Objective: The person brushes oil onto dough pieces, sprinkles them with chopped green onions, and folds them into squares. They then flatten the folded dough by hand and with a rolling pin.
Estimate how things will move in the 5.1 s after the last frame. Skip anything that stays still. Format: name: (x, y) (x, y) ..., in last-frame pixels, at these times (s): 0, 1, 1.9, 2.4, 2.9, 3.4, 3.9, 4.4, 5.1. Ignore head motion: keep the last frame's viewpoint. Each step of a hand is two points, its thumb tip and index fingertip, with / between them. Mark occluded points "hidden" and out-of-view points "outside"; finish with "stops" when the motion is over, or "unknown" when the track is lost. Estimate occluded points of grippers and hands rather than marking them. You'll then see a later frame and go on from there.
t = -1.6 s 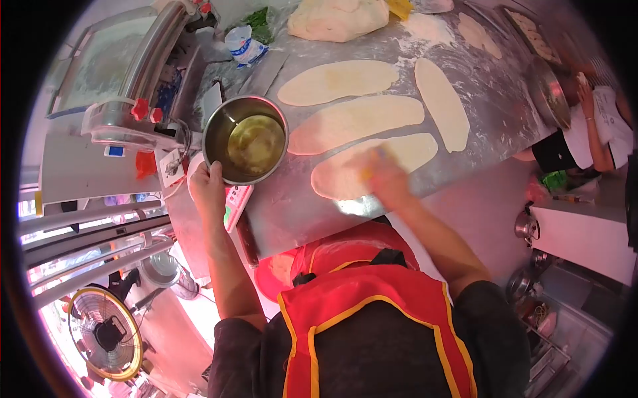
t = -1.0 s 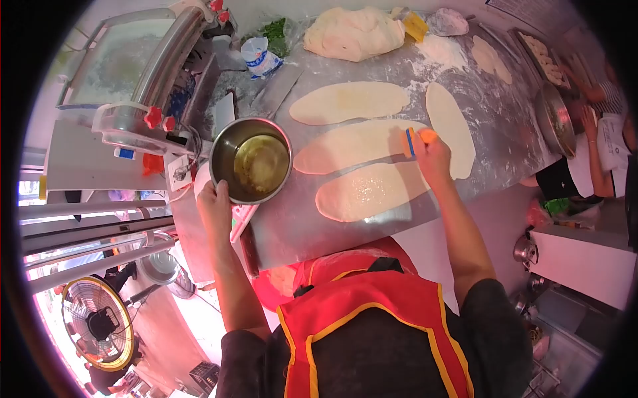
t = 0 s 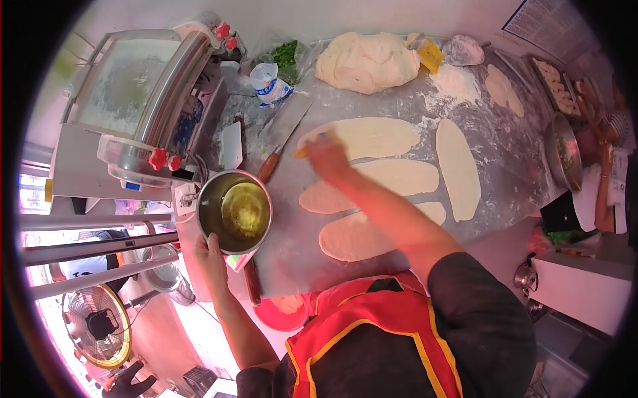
steel oil pot: (234, 212) (275, 185) (337, 171) (338, 176) (322, 211) (198, 280) (186, 262) stops
orange pastry brush: (311, 147) (460, 150) (483, 208) (475, 171) (409, 173) (226, 259) (191, 244) (183, 250) (183, 250)
left hand: (211, 233)/(217, 233) (245, 203)/(251, 210) (303, 184)/(301, 200) (305, 189)/(304, 205) (285, 231)/(281, 237) (189, 302)/(194, 300) (182, 283)/(189, 284) (280, 222)/(260, 212) (284, 199)/(261, 192)
right hand: (314, 151)/(313, 143) (464, 157)/(463, 148) (486, 213)/(484, 205) (479, 181)/(476, 169) (423, 191)/(416, 184) (237, 273)/(232, 255) (365, 218)/(360, 209) (332, 72)/(328, 66) (263, 84)/(263, 83)

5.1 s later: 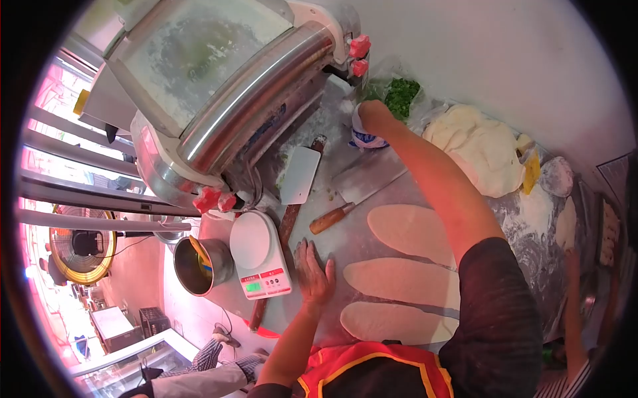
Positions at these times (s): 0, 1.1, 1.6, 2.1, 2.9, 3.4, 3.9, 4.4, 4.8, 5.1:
right hand: (363, 117)/(363, 115) (458, 244)/(461, 239) (458, 251)/(462, 245) (455, 293)/(459, 287) (417, 332)/(420, 326) (414, 332)/(417, 326) (452, 333)/(453, 328) (512, 288)/(511, 284) (503, 312)/(500, 308) (501, 311)/(499, 309)

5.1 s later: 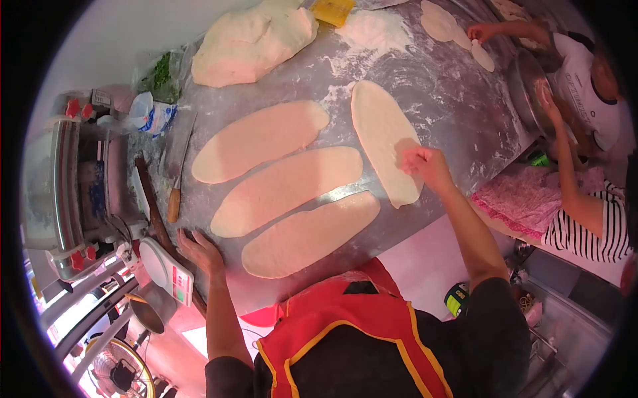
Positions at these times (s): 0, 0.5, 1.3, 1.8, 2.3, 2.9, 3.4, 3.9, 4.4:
handful of chopped green onions: hidden hidden hidden (166, 73) (166, 68) (207, 155) (222, 155) (249, 202) (253, 200)
right hand: (412, 149)/(407, 149) (303, 88)/(300, 89) (138, 87)/(140, 88) (162, 81)/(161, 67) (156, 64)/(162, 60) (205, 155)/(204, 149) (219, 155)/(225, 150) (256, 209)/(249, 198) (261, 205)/(262, 196)

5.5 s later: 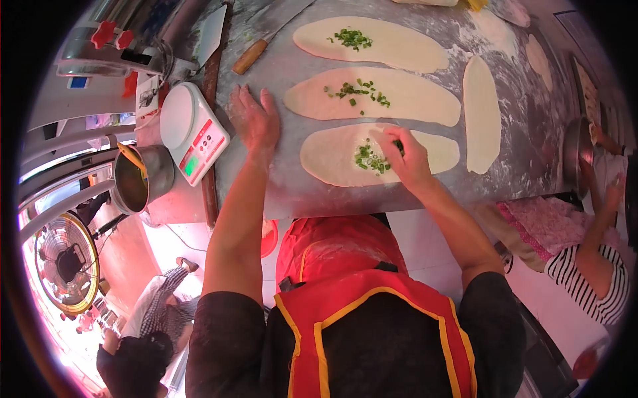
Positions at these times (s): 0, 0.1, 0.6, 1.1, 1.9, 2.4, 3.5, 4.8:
handful of chopped green onions: (394, 148) (390, 149) (400, 144) (399, 92) (488, 90) (487, 105) (420, 76) hidden
right hand: (376, 154)/(384, 137) (375, 154)/(383, 138) (391, 140)/(393, 136) (393, 98)/(398, 85) (488, 94)/(489, 85) (486, 106)/(483, 100) (418, 62)/(412, 58) (347, 50)/(352, 25)

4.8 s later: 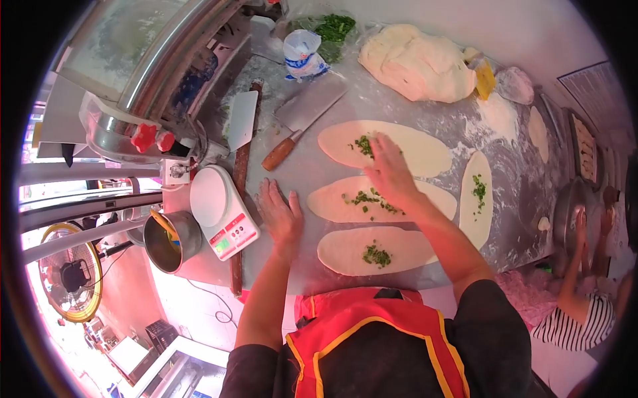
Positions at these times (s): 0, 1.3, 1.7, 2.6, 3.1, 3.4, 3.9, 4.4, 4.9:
flat oval dough piece: (379, 251) (379, 251) (383, 249) (382, 245) (383, 246) (383, 246) (394, 250) stops
left hand: (293, 194)/(273, 182) (293, 194)/(273, 182) (294, 195)/(273, 182) (294, 204)/(278, 190) (324, 259)/(316, 244) (327, 253)/(318, 244) (367, 265)/(360, 250) (367, 262)/(369, 239) (354, 257)/(348, 248)
right hand: (365, 165)/(372, 138) (389, 198)/(403, 171) (338, 235)/(346, 205) (365, 280)/(373, 256) unknown

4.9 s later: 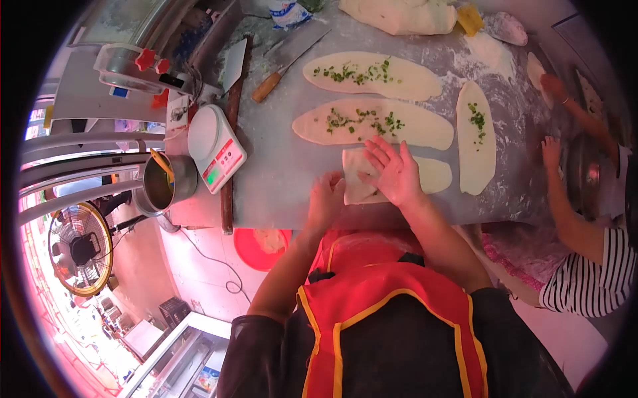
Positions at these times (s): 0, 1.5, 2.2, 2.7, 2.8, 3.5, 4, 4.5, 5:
flat oval dough piece: (389, 175) (411, 176) (399, 174) stops
flat oval dough piece: (373, 122) (373, 122) (374, 124) (388, 124) (391, 124) (398, 124) (406, 126) (406, 127) (422, 127)
left hand: (342, 180)/(337, 173) (396, 183)/(403, 162) (309, 137)/(297, 125) (345, 117)/(336, 115) (354, 119)/(348, 115) (361, 117)/(354, 115) (388, 124)/(386, 110) (389, 117)/(379, 123) (424, 132)/(424, 120)
right hand: (404, 142)/(375, 137) (438, 179)/(450, 162) (404, 174)/(407, 171) (403, 163)/(403, 150) (386, 159)/(387, 137) (373, 121)/(367, 115) (405, 124)/(407, 107) (398, 128)/(404, 113) (438, 136)/(446, 118)

